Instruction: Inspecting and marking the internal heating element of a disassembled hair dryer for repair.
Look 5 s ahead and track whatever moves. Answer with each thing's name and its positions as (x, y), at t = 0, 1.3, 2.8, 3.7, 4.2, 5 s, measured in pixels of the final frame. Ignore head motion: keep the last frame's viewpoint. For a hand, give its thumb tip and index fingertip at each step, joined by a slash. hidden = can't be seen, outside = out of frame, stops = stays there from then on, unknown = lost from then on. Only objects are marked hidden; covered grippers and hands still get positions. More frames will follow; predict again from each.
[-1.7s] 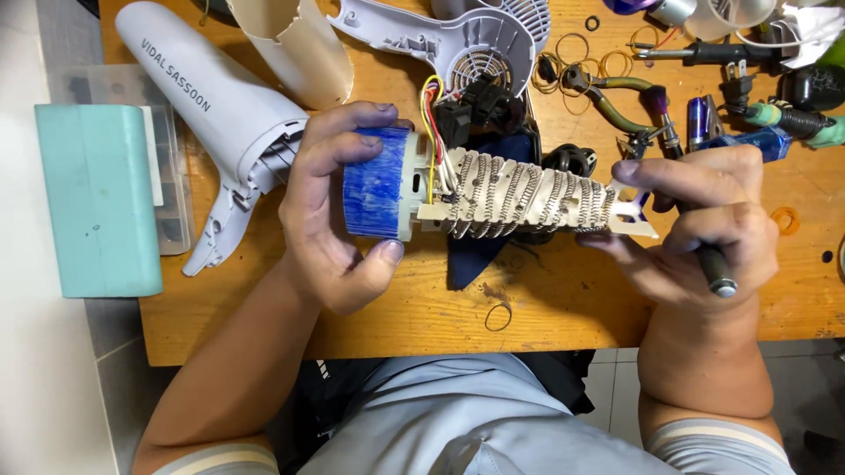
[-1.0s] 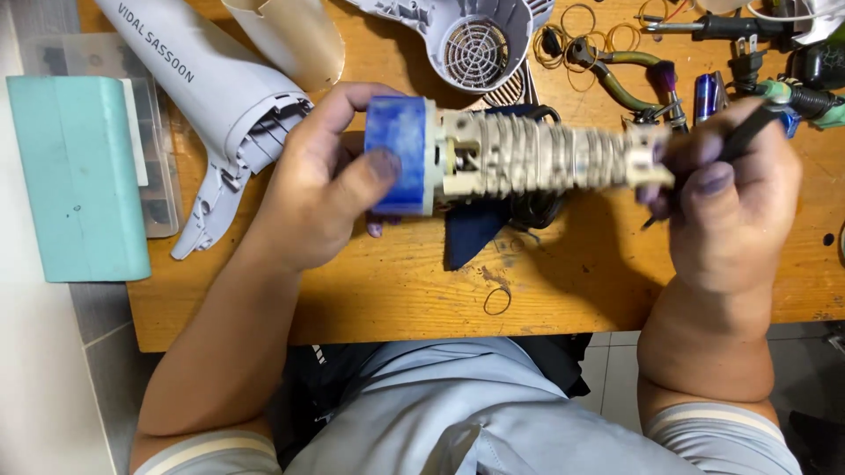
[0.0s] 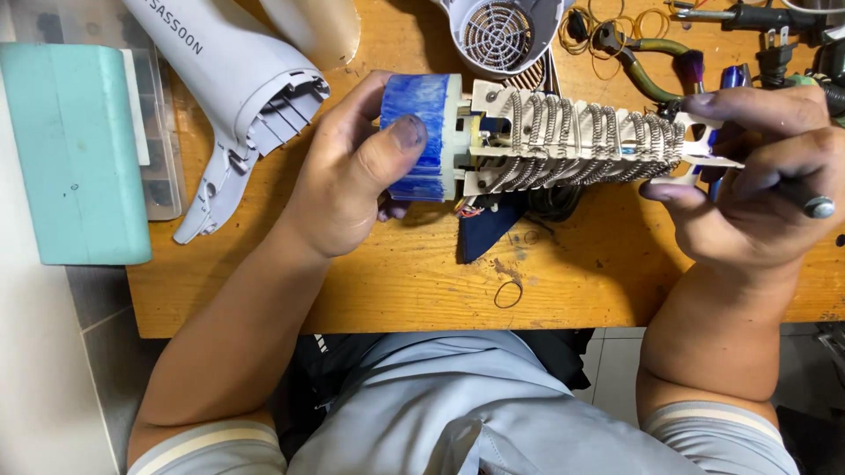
heating element with blue fan housing: (544, 140) (540, 143) (537, 166) (529, 163) (543, 169) (550, 173)
dark gray precision screwdriver: (795, 193) (788, 231) (760, 242) (761, 181) (770, 179) (778, 197)
left hand: (417, 126)/(427, 118) (409, 134)/(429, 95) (407, 213)/(416, 87) (410, 208)/(407, 92) (427, 223)/(420, 92) (434, 224)/(426, 95)
right hand: (657, 187)/(746, 179) (680, 198)/(745, 224) (698, 217)/(766, 149) (664, 201)/(681, 142) (692, 201)/(699, 156) (699, 217)/(716, 158)

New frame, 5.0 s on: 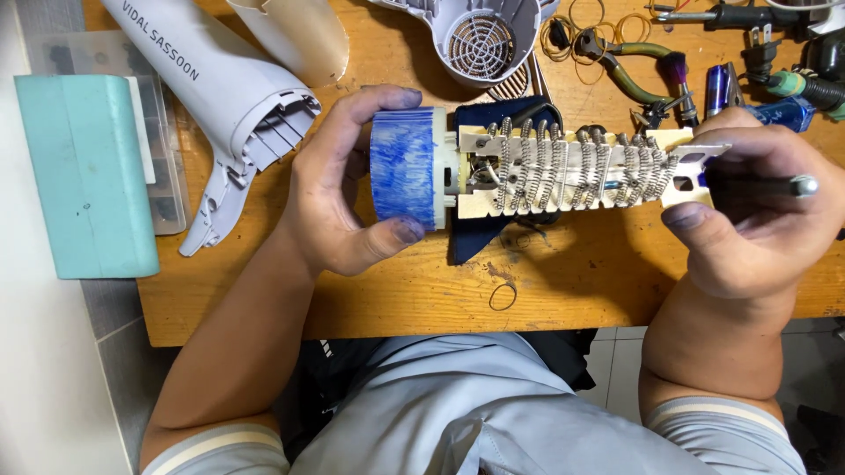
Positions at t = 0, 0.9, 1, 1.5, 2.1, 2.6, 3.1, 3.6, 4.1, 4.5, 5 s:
heating element with blue fan housing: (531, 172) (471, 184) (476, 184) (475, 180) (446, 191) (389, 198) (557, 259) (571, 259) (574, 272) (571, 281) (553, 273)
dark gray precision screwdriver: (759, 187) (734, 121) (720, 118) (696, 115) (674, 104) (699, 87) (720, 152) (641, 283) (617, 307) (613, 308) (777, 263)
bundled black power cord: (539, 218) (539, 218) (539, 218) (539, 218) (539, 218) (405, 225) (324, 140) (332, 133) stops
navy blue cloth: (479, 227) (479, 227) (479, 227) (479, 227) (479, 227) (341, 275) (305, 223) (312, 230) stops
left hand: (416, 224)/(405, 101) (370, 177)/(399, 65) (374, 177)/(402, 67) (413, 213)/(395, 72) (367, 258)/(291, 102) (431, 355)/(242, 18) (558, 318)/(550, 184) (589, 313)/(566, 196) (584, 330)/(564, 244) (580, 345)/(565, 260) (568, 336)/(565, 239)
right hand: (682, 210)/(699, 151) (715, 130)/(689, 105) (699, 131)/(673, 107) (687, 140)/(668, 124) (666, 122)/(650, 101) (690, 109)/(666, 87) (680, 170)/(672, 142) (585, 331)/(609, 223) (555, 335)/(609, 230) (544, 355)/(618, 249) (736, 278)/(718, 270)

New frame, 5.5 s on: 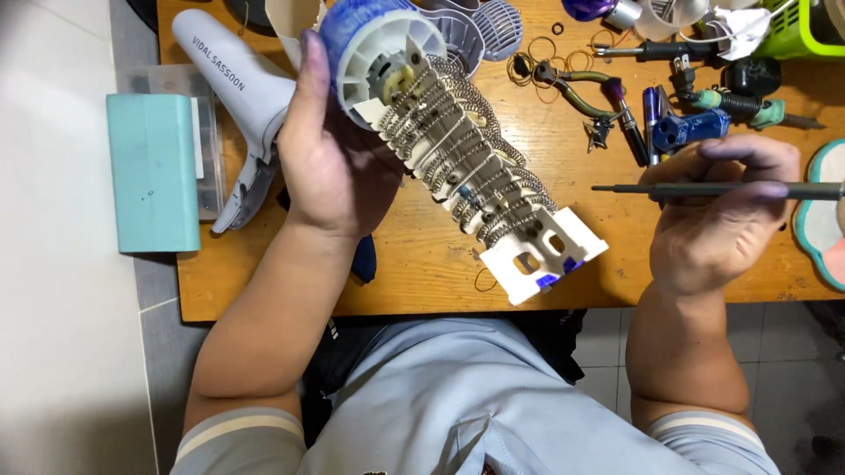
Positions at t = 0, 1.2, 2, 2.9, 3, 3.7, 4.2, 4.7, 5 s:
heating element with blue fan housing: (456, 152) (451, 190) (454, 197) (448, 201) (454, 199) (480, 181) (497, 173) (506, 180) (506, 184)
dark gray precision screwdriver: (720, 190) (584, 159) (546, 123) (565, 124) (566, 123) (581, 113) (552, 108) (571, 100) (589, 98)
left hand: (311, 42)/(382, 15) (399, 96)/(461, 99) (401, 107)/(451, 105) (402, 111)/(442, 109) (409, 106)/(454, 109) (406, 102)/(456, 98) (409, 103)/(462, 101) (433, 124)/(441, 103) (472, 188)/(434, 143)
right hand: (773, 189)/(721, 150) (607, 213)/(601, 183) (537, 195)/(535, 166) (515, 178)/(516, 147) (516, 177)/(517, 146) (624, 176)/(608, 154) (607, 140)/(594, 125) (614, 111)/(595, 103) (623, 100)/(601, 94)

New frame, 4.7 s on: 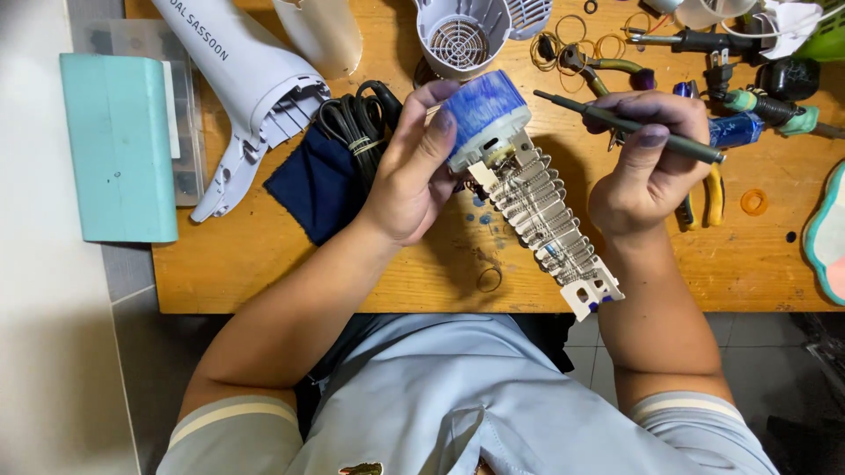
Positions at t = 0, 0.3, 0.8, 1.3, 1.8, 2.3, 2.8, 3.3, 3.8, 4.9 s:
heating element with blue fan housing: (522, 187) (526, 200) (525, 207) (517, 209) (481, 230) (517, 209) (453, 210) (477, 190) (446, 143) (445, 219)
dark gray precision screwdriver: (630, 127) (641, 115) (631, 110) (574, 155) (511, 140) stops
blue and silver marker: (681, 91) (681, 91) (681, 91) (681, 91) (681, 91) (681, 91) (681, 91) (685, 124) (664, 170) hidden
blue marker cap: (682, 97) (682, 97) (682, 97) (682, 97) (682, 97) (682, 97) (682, 97) (683, 89) (663, 133) hidden
left hand: (446, 120)/(455, 92) (490, 205)/(447, 144) (504, 252)/(465, 128) (486, 197)/(460, 117) (470, 202)/(516, 88) (486, 254)/(489, 97) (459, 273)/(434, 134) (474, 260)/(477, 109) (452, 214)/(441, 66) (477, 278)/(511, 193)
right hand: (657, 126)/(631, 110) (667, 111)/(638, 98) (655, 102)/(626, 94) (574, 197)/(564, 154) (583, 190)/(575, 131) (518, 269)/(566, 210) (567, 239)/(569, 191) (661, 167)/(679, 150) (661, 193)/(679, 200) unknown

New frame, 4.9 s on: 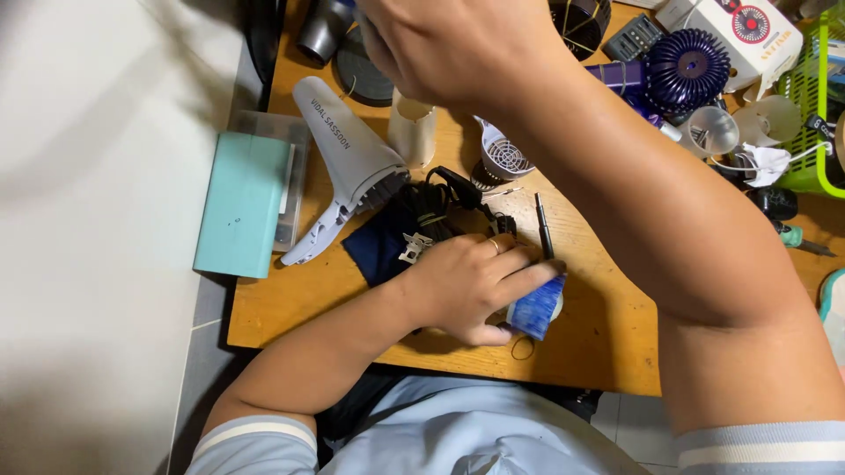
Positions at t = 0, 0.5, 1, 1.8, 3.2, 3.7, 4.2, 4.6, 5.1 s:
heating element with blue fan housing: (495, 284) (495, 282) (494, 279) (527, 270) (529, 267) (534, 274) (536, 271) (537, 274) (564, 289)
blue and silver marker: hidden (338, 11) (466, 107) (582, 195) (697, 211) (681, 287) (685, 285) (681, 286) (729, 311)
blue marker cap: hidden hidden hidden (580, 164) (569, 230) stops
left hand: (518, 338)/(553, 267) (517, 335)/(555, 263) (516, 331)/(556, 258) (537, 326)/(553, 224) (532, 312)/(538, 227) (533, 323)/(536, 249) (534, 317)/(532, 264) (537, 322)/(534, 249) (560, 323)/(543, 259)

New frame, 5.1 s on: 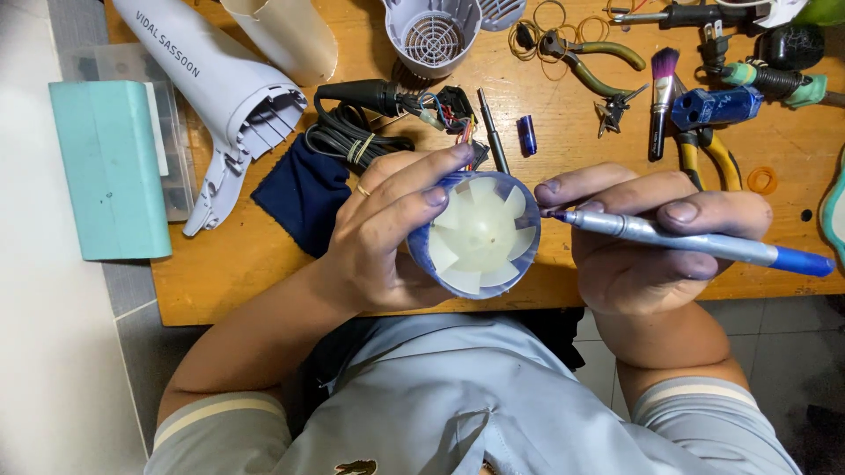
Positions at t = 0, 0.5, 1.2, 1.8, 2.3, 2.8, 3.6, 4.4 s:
heating element with blue fan housing: (475, 235) (454, 250) (414, 178) (454, 169) (458, 153) (465, 141) stops
blue and silver marker: (689, 240) (683, 256) (625, 169) (598, 174) (585, 173) (577, 185) (574, 178) (571, 188)
left hand: (480, 275)/(438, 201) (468, 263)/(407, 210) (389, 145)/(394, 72) (423, 153)/(423, 83) (419, 142)/(411, 88) (432, 156)/(425, 103) (436, 159)/(428, 109) (437, 156)/(436, 103)
right hand: (707, 266)/(677, 218) (695, 281)/(667, 234) (612, 174)/(606, 146) (562, 170)/(570, 155) (559, 168)/(555, 145) (539, 187)/(542, 161) (536, 176)/(535, 161) (530, 181)/(530, 169)

